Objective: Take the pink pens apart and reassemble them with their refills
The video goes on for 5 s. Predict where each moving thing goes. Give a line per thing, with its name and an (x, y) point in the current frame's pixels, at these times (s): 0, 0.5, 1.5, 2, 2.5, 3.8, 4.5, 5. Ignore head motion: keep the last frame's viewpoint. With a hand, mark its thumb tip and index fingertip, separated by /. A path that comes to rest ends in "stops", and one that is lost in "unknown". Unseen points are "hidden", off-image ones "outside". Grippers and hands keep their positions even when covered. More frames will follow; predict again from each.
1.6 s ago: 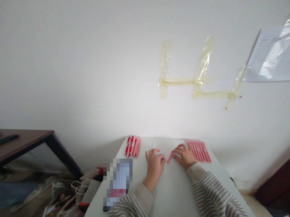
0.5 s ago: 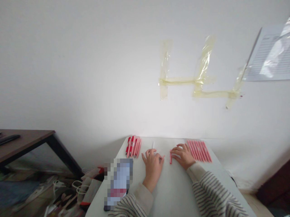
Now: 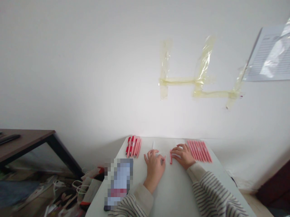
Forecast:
white pen refill: (154, 146) (154, 146) (154, 146) (152, 146) (151, 146) (166, 153) (167, 150) (168, 149)
pink pen front grip section: hidden hidden hidden (151, 151) (149, 152) (159, 155) (155, 153) (153, 153)
left hand: (164, 159)/(164, 161) (165, 160)/(166, 160) (164, 159)/(166, 159) (152, 154)/(151, 151) (149, 151)/(148, 153) (158, 154)/(159, 155) (151, 154)/(154, 153) (153, 153)/(151, 155)
right hand: (173, 155)/(170, 153) (173, 155)/(170, 153) (173, 155)/(170, 152) (176, 153)/(171, 150) (176, 152)/(172, 150) (174, 152)/(172, 151) (176, 150)/(174, 150) (176, 150)/(174, 150)

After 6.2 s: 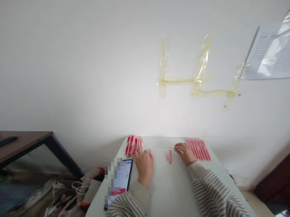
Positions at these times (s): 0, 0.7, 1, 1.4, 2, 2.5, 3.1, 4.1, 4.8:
white pen refill: (168, 149) (166, 152) (167, 153) (167, 153) (166, 153) (159, 152) (161, 154) (159, 154) (159, 149)
pink pen front grip section: (150, 153) hidden hidden hidden hidden (165, 161) stops
left hand: (149, 153)/(147, 153) (158, 154)/(159, 153) (159, 155)/(160, 154) (160, 156)/(161, 155) (160, 156)/(160, 156) (156, 157)/(157, 157) (159, 160)/(159, 162) (159, 159)/(159, 159) (166, 160)/(165, 162)

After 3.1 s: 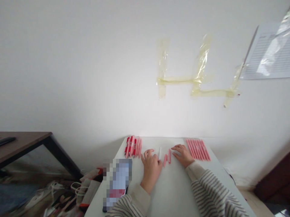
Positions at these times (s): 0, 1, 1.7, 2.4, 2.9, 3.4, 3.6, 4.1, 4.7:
pink pen front grip section: (164, 162) (164, 162) (165, 159) (161, 153) (164, 155) (165, 155) (164, 156) (163, 154) (164, 153)
left hand: (158, 160)/(158, 162) (158, 159)/(158, 159) (165, 160)/(164, 163) (159, 155)/(159, 155) (161, 156)/(161, 156) (161, 156)/(161, 155) (162, 156)/(161, 155) (160, 155)/(161, 154) (160, 154)/(161, 153)
right hand: (173, 153)/(171, 149) (173, 152)/(171, 149) (173, 152)/(171, 150) (173, 151)/(170, 148) (169, 154)/(167, 151) stops

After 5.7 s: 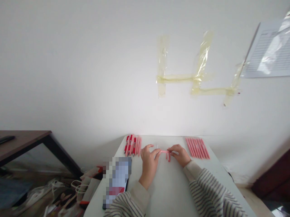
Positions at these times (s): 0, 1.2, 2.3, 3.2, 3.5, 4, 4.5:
pink pen front grip section: (163, 152) (156, 149) (148, 151) hidden hidden hidden hidden
small clear pen tip cone: (168, 151) (170, 148) (171, 147) (169, 151) (168, 153) (166, 156) (165, 156)
left hand: (159, 152)/(161, 151) (153, 151)/(153, 151) (147, 154)/(145, 153) (156, 155)/(156, 153) (164, 158)/(163, 155) (165, 158)/(165, 157) (164, 157)/(165, 157)
right hand: (169, 152)/(167, 150) (172, 149)/(168, 148) (172, 149)/(169, 147) (168, 151)/(169, 152) (167, 153)/(168, 154) (167, 153)/(168, 156) (166, 154)/(167, 157)

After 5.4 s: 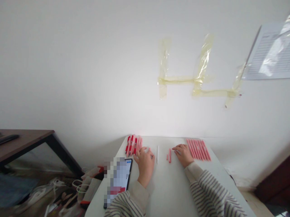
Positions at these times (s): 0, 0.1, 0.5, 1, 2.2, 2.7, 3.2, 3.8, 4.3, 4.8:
left hand: (152, 156)/(153, 156) (152, 156)/(153, 156) (152, 157)/(153, 157) (153, 156)/(152, 154) (153, 156)/(153, 156) (153, 156)/(153, 155) (153, 156)/(153, 155) (153, 157)/(153, 156) (152, 159)/(153, 152) (149, 164)/(149, 153)
right hand: (175, 151)/(172, 150) (176, 150)/(172, 149) (176, 150)/(172, 150) (175, 151)/(172, 150) (175, 151)/(172, 150) (175, 151)/(172, 150) (175, 151)/(172, 150) (175, 151)/(172, 150) (176, 152)/(172, 151) (177, 157)/(173, 152)

